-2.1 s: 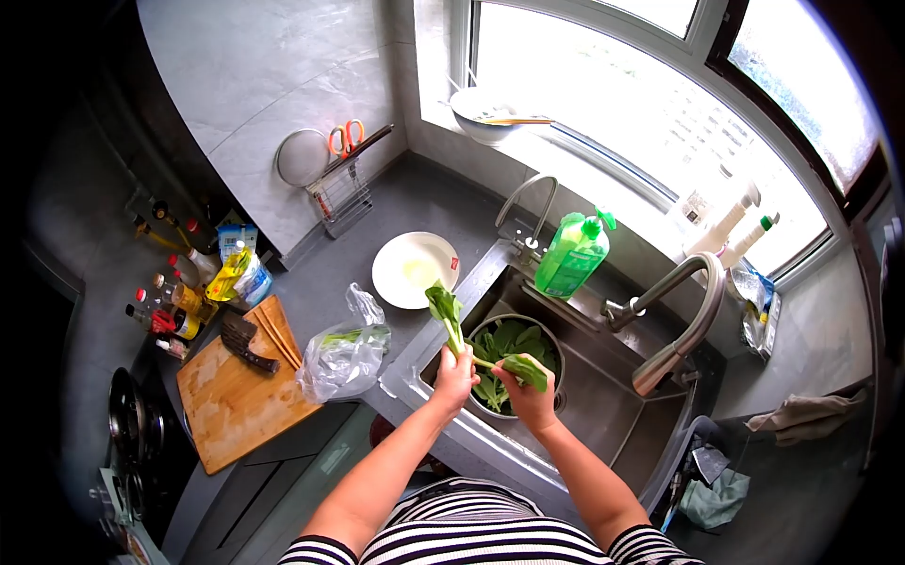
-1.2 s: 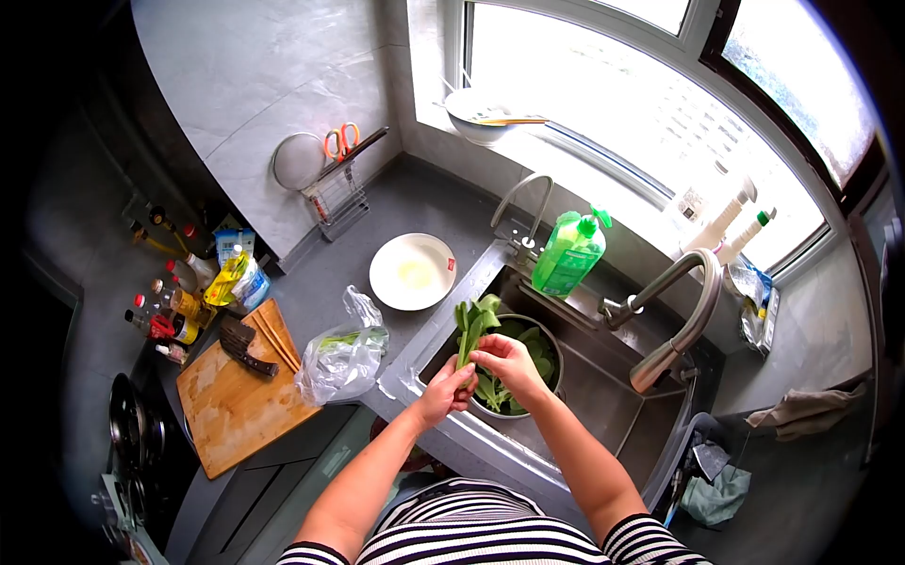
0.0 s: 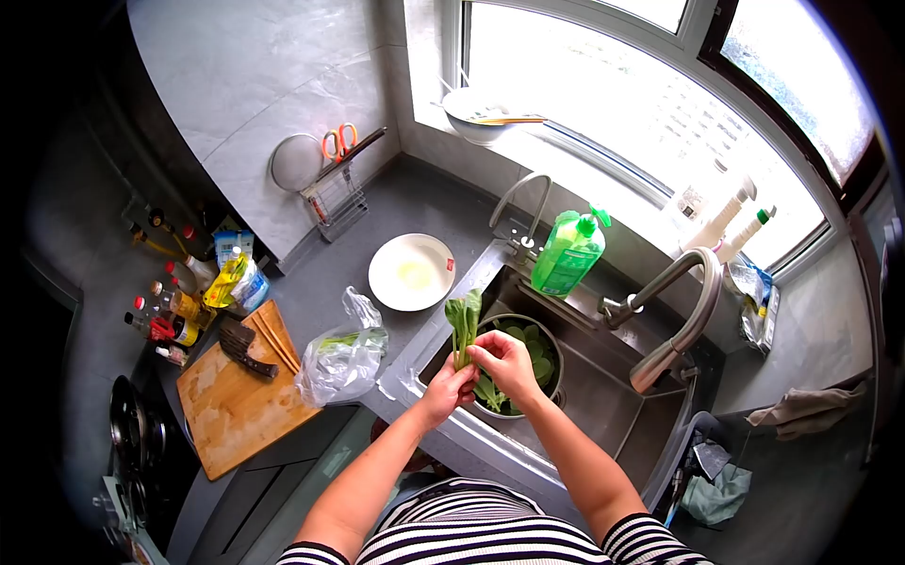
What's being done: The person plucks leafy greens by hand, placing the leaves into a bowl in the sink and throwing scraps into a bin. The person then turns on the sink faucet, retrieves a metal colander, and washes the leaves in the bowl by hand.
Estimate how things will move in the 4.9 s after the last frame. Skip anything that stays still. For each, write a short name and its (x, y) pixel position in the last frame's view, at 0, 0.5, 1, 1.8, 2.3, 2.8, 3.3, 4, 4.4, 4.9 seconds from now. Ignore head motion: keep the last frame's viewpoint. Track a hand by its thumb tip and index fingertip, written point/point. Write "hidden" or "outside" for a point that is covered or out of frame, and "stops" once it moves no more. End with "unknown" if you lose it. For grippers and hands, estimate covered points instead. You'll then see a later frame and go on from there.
leafy green stalk: (462, 325) (446, 323) (439, 312) (450, 343) (430, 349) (394, 388) (371, 437) (330, 473) (377, 429) (448, 383)
left hand: (473, 363)/(474, 361) (449, 352)/(459, 356) (441, 338)/(452, 347) (435, 364)/(444, 367) (416, 366)/(425, 371) (381, 405)/(387, 409) (362, 458)/(367, 463) (334, 493)/(347, 492) (392, 455)/(386, 450) (459, 406)/(459, 404)
right hand: (472, 349)/(474, 349) (476, 378)/(477, 373) (518, 341)/(523, 341) (479, 336)/(481, 331) (464, 354)/(457, 339) (427, 391)/(425, 387) (402, 431)/(410, 430) (346, 484)/(342, 479) (385, 447)/(382, 439) (474, 395)/(465, 394)

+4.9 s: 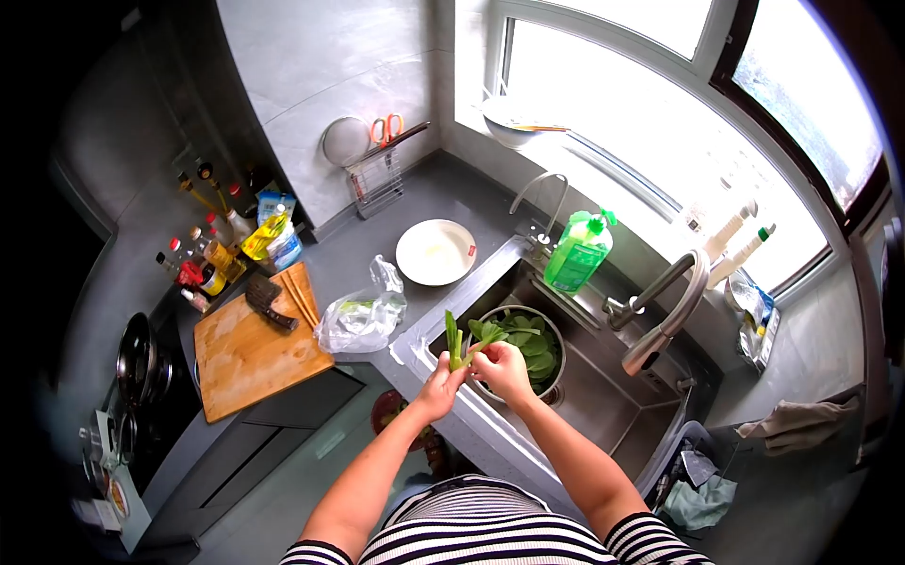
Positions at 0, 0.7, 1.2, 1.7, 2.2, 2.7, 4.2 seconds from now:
leafy green stalk: (455, 342) (461, 320) (492, 328) (488, 334) (489, 327) (494, 331) (499, 334)
left hand: (462, 366)/(462, 366) (472, 333)/(480, 341) (499, 357)/(494, 360) (484, 351)/(481, 354) (484, 341)/(490, 355) (486, 345)/(494, 363) (496, 349)/(501, 343)
right hand: (477, 354)/(469, 353) (522, 337)/(518, 337) (497, 345)/(490, 344) (502, 334)/(499, 332) (503, 351)/(507, 346) (510, 343)/(513, 328) (515, 337)/(517, 331)

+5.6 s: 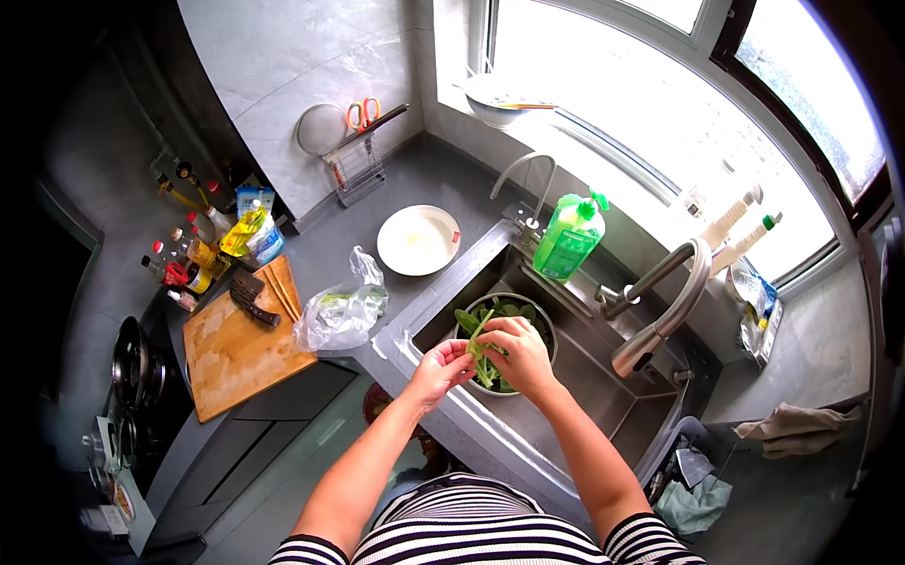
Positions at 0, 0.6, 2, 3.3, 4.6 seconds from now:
leafy green stalk: (477, 339) (478, 340) (435, 363) hidden hidden
bok choy head: (335, 298) (335, 298) (335, 298) (335, 298) (363, 329)
left hand: (470, 353)/(473, 346) (469, 354)/(471, 348) (424, 376)/(427, 367) (330, 335)/(330, 322) (345, 329)/(341, 315)
right hand: (488, 349)/(486, 337) (482, 349)/(485, 344) (507, 345)/(505, 343) (358, 336)/(356, 313) (369, 320)/(359, 311)

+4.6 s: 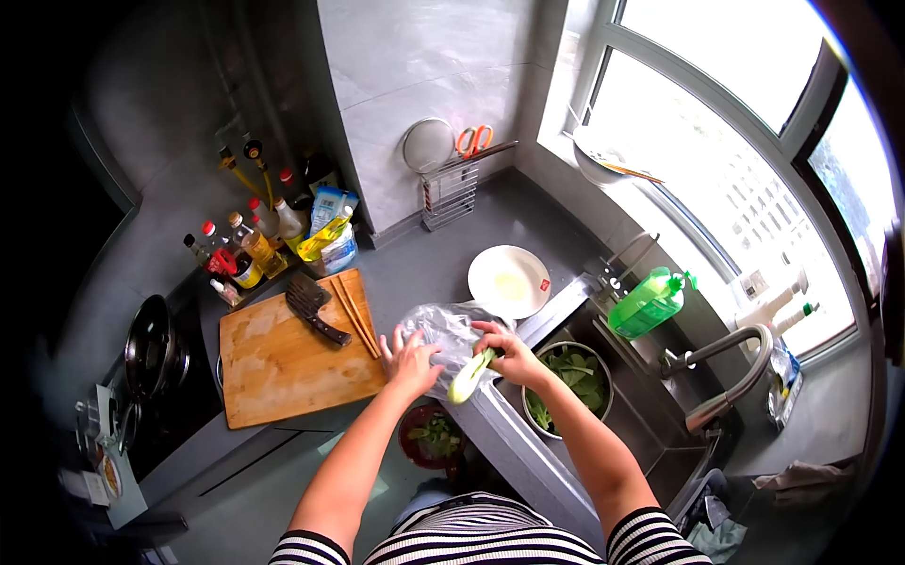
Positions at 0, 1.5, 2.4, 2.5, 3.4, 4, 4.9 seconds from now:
bok choy head: (472, 373) (592, 371) (591, 380) (591, 380) (589, 372) (573, 366) (574, 373)
clear plastic bag: (445, 339) (463, 351) stops
left hand: (441, 367)/(438, 352) (594, 416)/(592, 414) (595, 427)/(594, 419) (595, 427)/(592, 417) (589, 413)/(590, 416) (576, 398)/(575, 406) (587, 415)/(581, 423)
right hand: (480, 365)/(474, 356) (602, 406)/(598, 405) (601, 408)/(593, 403) (595, 410)/(592, 405) (597, 396)/(591, 404) (602, 407)/(598, 408) (598, 407)/(591, 406)

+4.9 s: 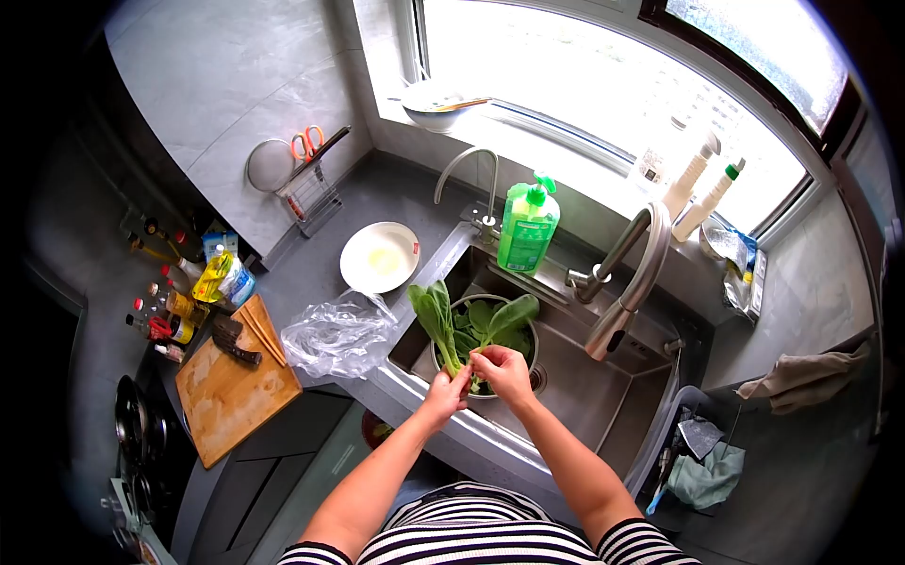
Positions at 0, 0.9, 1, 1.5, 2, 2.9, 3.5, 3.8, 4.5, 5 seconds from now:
bok choy head: (438, 326) (457, 330) (452, 326) (447, 323) (460, 324) (438, 323) (432, 333) (439, 337) (455, 323) (452, 322)
left hand: (469, 368)/(467, 377) (470, 371)/(471, 376) (467, 369)/(469, 374) (470, 367)/(469, 373) (473, 368)/(474, 366) (463, 371)/(457, 381) (462, 367)/(465, 369) (451, 364)/(459, 367) (462, 370)/(466, 367) (459, 359)/(463, 362)
right hand: (475, 355)/(473, 356) (471, 357)/(475, 358) (474, 352)/(476, 354) (489, 347)/(494, 347) (469, 354)/(469, 355) (488, 338)/(487, 343) (470, 354)/(467, 358) (472, 350)/(469, 355) (465, 359)/(467, 361) (472, 364)/(472, 360)

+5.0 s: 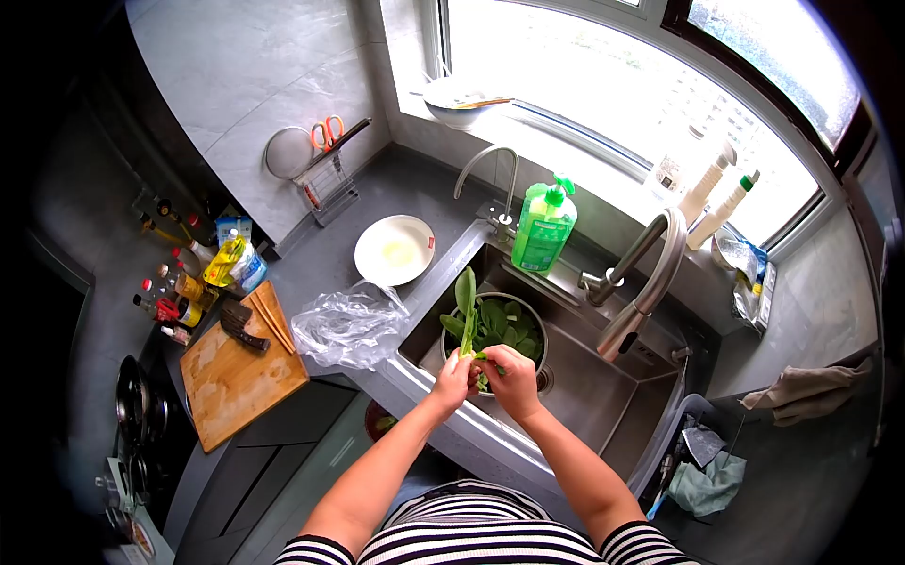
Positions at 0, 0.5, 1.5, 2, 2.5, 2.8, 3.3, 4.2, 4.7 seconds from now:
bok choy head: (467, 316) (481, 316) (480, 325) (496, 325) (488, 315) (474, 309) (466, 315) (471, 349) (470, 358)
right hand: (484, 359)/(485, 355) (490, 347)/(492, 353) (500, 343)/(501, 342) (487, 349)/(485, 349) (494, 336)/(490, 339) (496, 339)/(490, 344) (507, 334)/(502, 340) (495, 336)/(486, 342) (495, 343)/(499, 345)

